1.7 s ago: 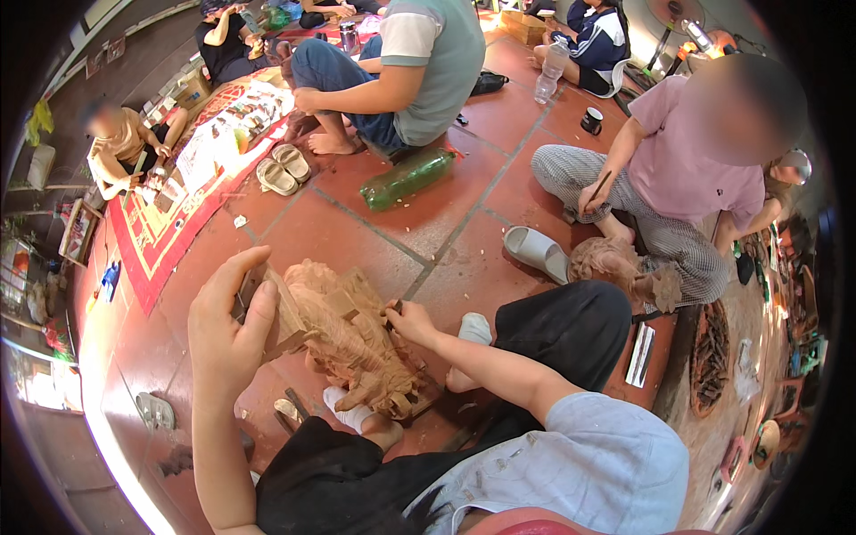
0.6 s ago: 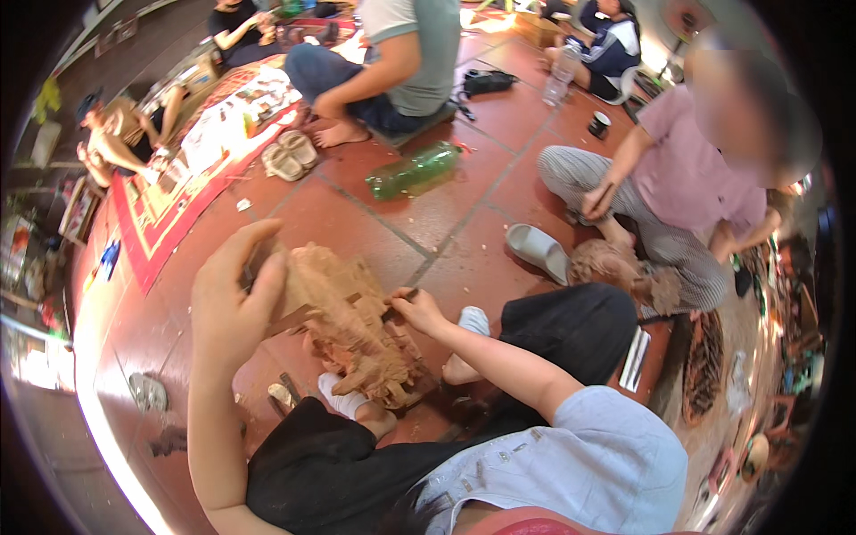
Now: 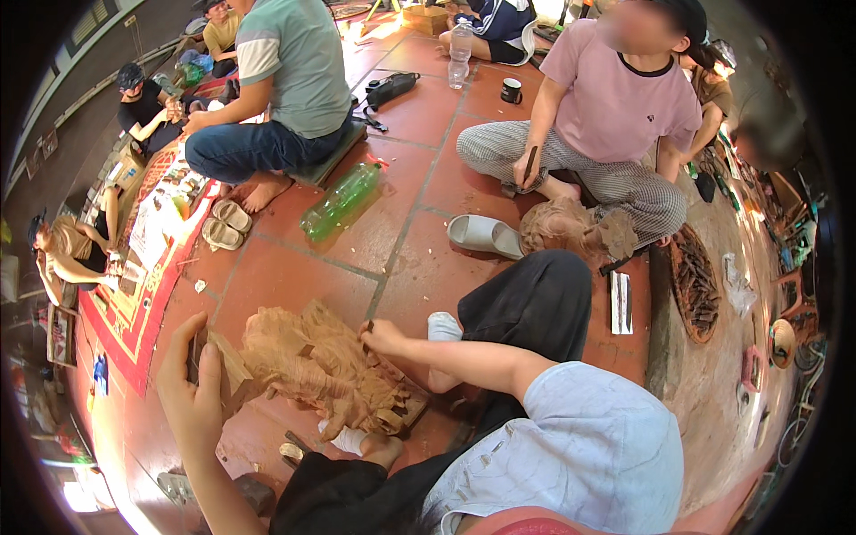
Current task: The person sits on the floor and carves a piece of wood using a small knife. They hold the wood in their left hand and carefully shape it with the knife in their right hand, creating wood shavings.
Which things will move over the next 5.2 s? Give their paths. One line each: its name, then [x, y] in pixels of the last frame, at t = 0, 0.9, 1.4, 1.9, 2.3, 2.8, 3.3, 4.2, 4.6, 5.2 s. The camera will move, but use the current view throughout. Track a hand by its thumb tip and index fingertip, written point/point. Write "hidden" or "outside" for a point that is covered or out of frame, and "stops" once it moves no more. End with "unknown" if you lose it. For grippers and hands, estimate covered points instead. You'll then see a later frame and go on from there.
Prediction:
carved wooden statue: [321, 370] [319, 369] [312, 373] [305, 373] [304, 369] [309, 369] stops
small dark metal carving knife: [368, 333] [363, 334] [350, 342] hidden hidden hidden hidden [350, 335] [350, 339] [355, 333]
right hand: [361, 333]/[358, 334] [358, 333]/[357, 332] [351, 337]/[351, 337] [345, 341]/[345, 342] [346, 340]/[344, 338] [345, 342]/[344, 339] [345, 339]/[345, 338] [347, 334]/[348, 335] [349, 337]/[351, 336] [353, 330]/[350, 332]

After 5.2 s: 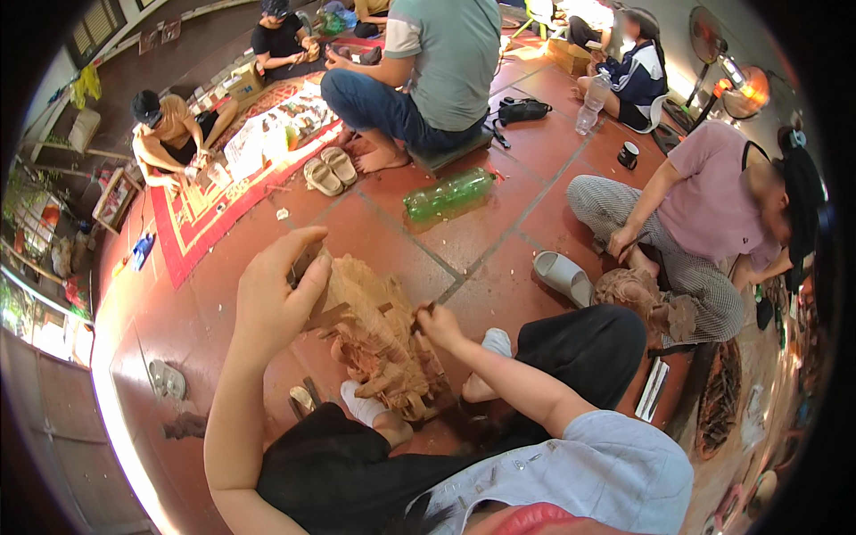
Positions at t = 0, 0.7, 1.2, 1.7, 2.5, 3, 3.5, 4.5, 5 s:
small dark metal carving knife: [423, 314] [424, 321] [425, 316] hidden hidden [441, 284] [410, 267] [381, 263] [377, 264]
left hand: [325, 261]/[321, 234] [326, 259]/[323, 233] [319, 263]/[317, 236] [300, 260]/[307, 234] outside unknown
right hand: [422, 311]/[418, 312] [422, 317]/[422, 318] [420, 312]/[417, 318] [412, 317]/[407, 312] [410, 301]/[408, 309] [438, 274]/[430, 278] [403, 282]/[386, 272] [375, 297]/[369, 288] [377, 303]/[371, 294]

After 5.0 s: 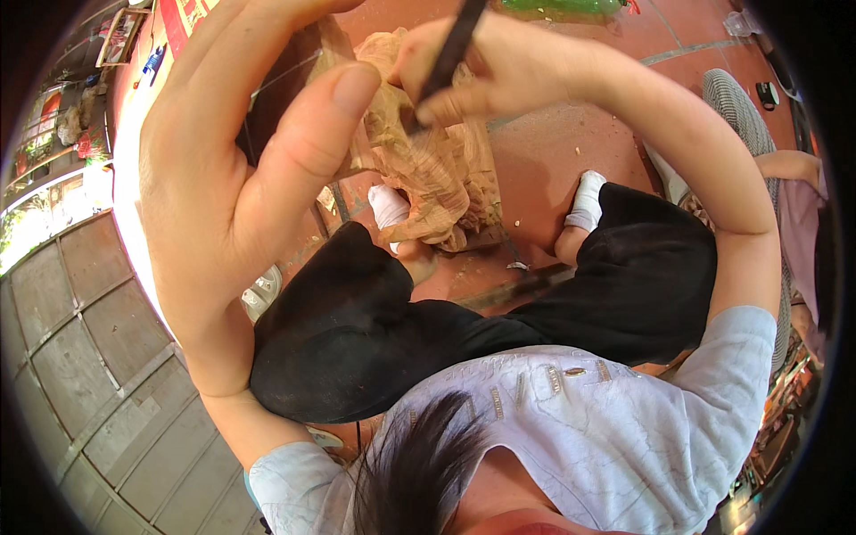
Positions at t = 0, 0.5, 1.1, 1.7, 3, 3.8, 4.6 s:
small dark metal carving knife: [448, 56] [457, 71] [458, 40] [458, 49] [447, 63] [464, 129] [446, 94]
left hand: [361, 67]/outside [366, 76]/outside [348, 68]/outside [335, 64]/outside [404, 43]/outside [366, 58]/[357, 17] [351, 53]/[348, 19]
right hand: [436, 121]/[429, 104] [441, 131]/[431, 110] [432, 108]/[417, 90] [445, 110]/[431, 96] [440, 120]/[422, 104] [448, 165]/[441, 145] [444, 158]/[424, 137]

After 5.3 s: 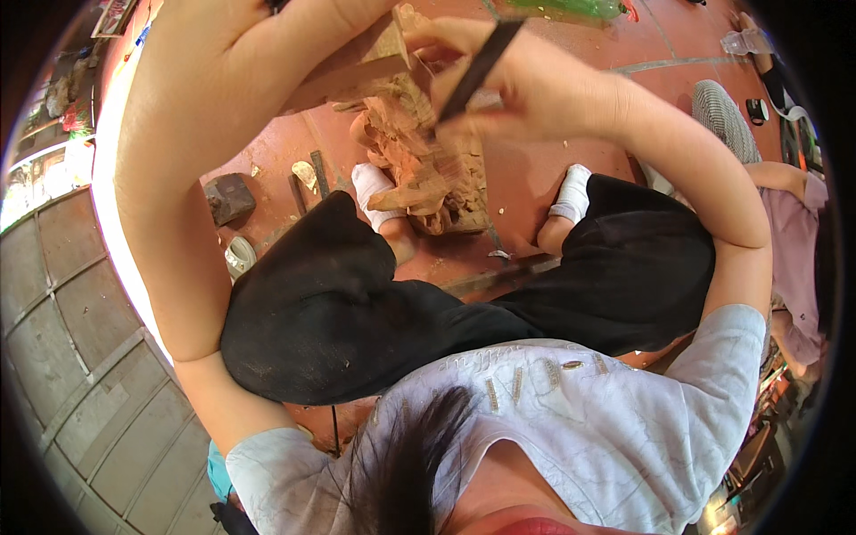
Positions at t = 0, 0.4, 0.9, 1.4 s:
carved wooden statue: [408, 127] [423, 105] [439, 90] [444, 93]
small dark metal carving knife: [476, 74] [550, 44] [503, 49] [494, 48]
right hand: [451, 124]/[440, 100] [487, 80]/[485, 66] [478, 91]/[472, 78] [477, 96]/[474, 85]

